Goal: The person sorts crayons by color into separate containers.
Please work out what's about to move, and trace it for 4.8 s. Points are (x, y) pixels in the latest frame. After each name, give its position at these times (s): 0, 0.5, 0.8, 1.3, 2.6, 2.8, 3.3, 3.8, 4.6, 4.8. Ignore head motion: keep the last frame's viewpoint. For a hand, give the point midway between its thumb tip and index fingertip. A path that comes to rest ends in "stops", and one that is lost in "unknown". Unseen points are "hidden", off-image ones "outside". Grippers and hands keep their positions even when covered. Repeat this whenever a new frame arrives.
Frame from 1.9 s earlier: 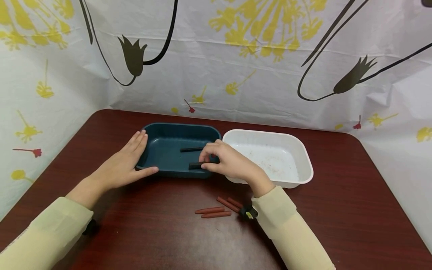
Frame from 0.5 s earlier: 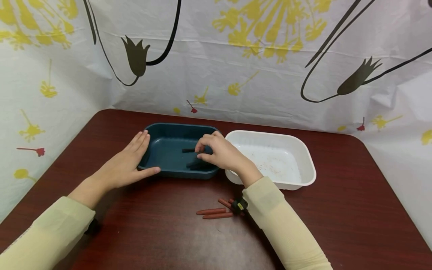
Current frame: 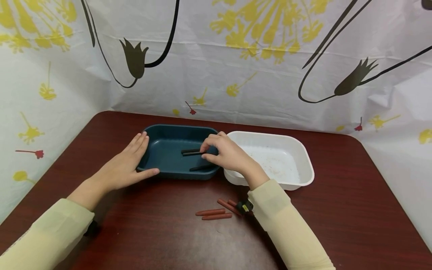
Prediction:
right hand: (205, 156) (209, 158) (211, 160) (218, 162) (263, 164) (271, 166) (297, 165) (305, 166) stops

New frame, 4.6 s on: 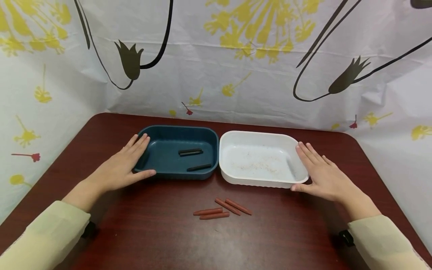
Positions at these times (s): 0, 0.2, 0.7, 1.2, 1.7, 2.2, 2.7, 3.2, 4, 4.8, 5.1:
red crayon: (208, 211) (208, 211) (208, 211) (208, 211) (208, 211) (208, 211) (208, 211) (211, 212) (210, 211) (208, 207) (213, 203)
left hand: (155, 155) (157, 155) (171, 162) (191, 180) (202, 192) (210, 206) (210, 211) (210, 214) (212, 216) (211, 210) (215, 207)

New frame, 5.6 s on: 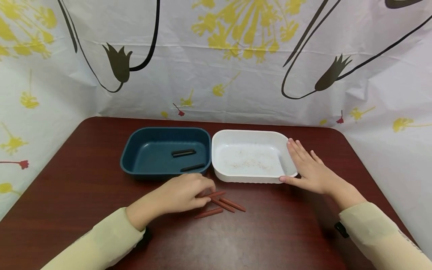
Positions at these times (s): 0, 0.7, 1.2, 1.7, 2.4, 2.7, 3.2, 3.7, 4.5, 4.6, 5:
red crayon: (212, 196) (227, 179) (233, 164) (233, 153) (231, 148) (230, 145) (227, 159) stops
left hand: (216, 198) (228, 183) (235, 168) (236, 156) (234, 150) (234, 148) (234, 144) (222, 143) (218, 151) (218, 151) (215, 159)

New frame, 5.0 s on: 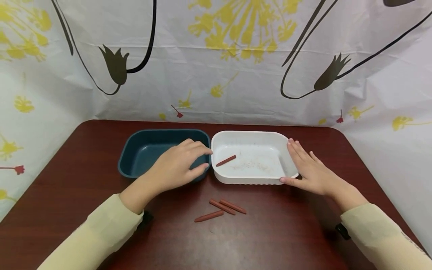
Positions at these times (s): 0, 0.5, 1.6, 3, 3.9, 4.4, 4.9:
left hand: (214, 160) (215, 173) (217, 205) (217, 221) (212, 220) stops

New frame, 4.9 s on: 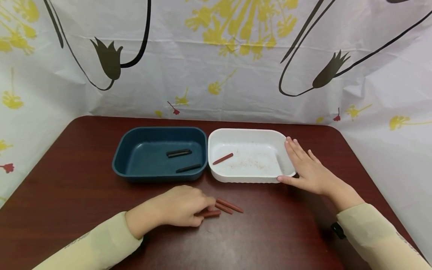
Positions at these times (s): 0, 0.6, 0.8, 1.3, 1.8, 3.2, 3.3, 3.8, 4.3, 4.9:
red crayon: (208, 214) (209, 203) (210, 199) (212, 194) (219, 188) (231, 162) (232, 160) (230, 155) (230, 154) (226, 164)
left hand: (209, 216) (211, 206) (211, 203) (214, 197) (220, 192) (233, 165) (233, 163) (231, 158) stops

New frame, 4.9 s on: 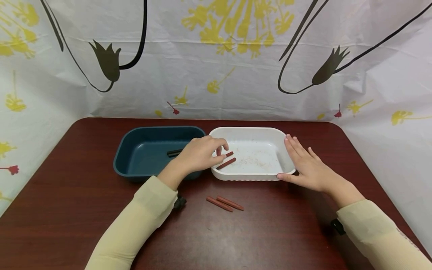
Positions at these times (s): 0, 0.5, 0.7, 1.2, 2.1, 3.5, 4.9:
left hand: (230, 154) (228, 154) (228, 155) (225, 158) (224, 170) (224, 198) (214, 205)

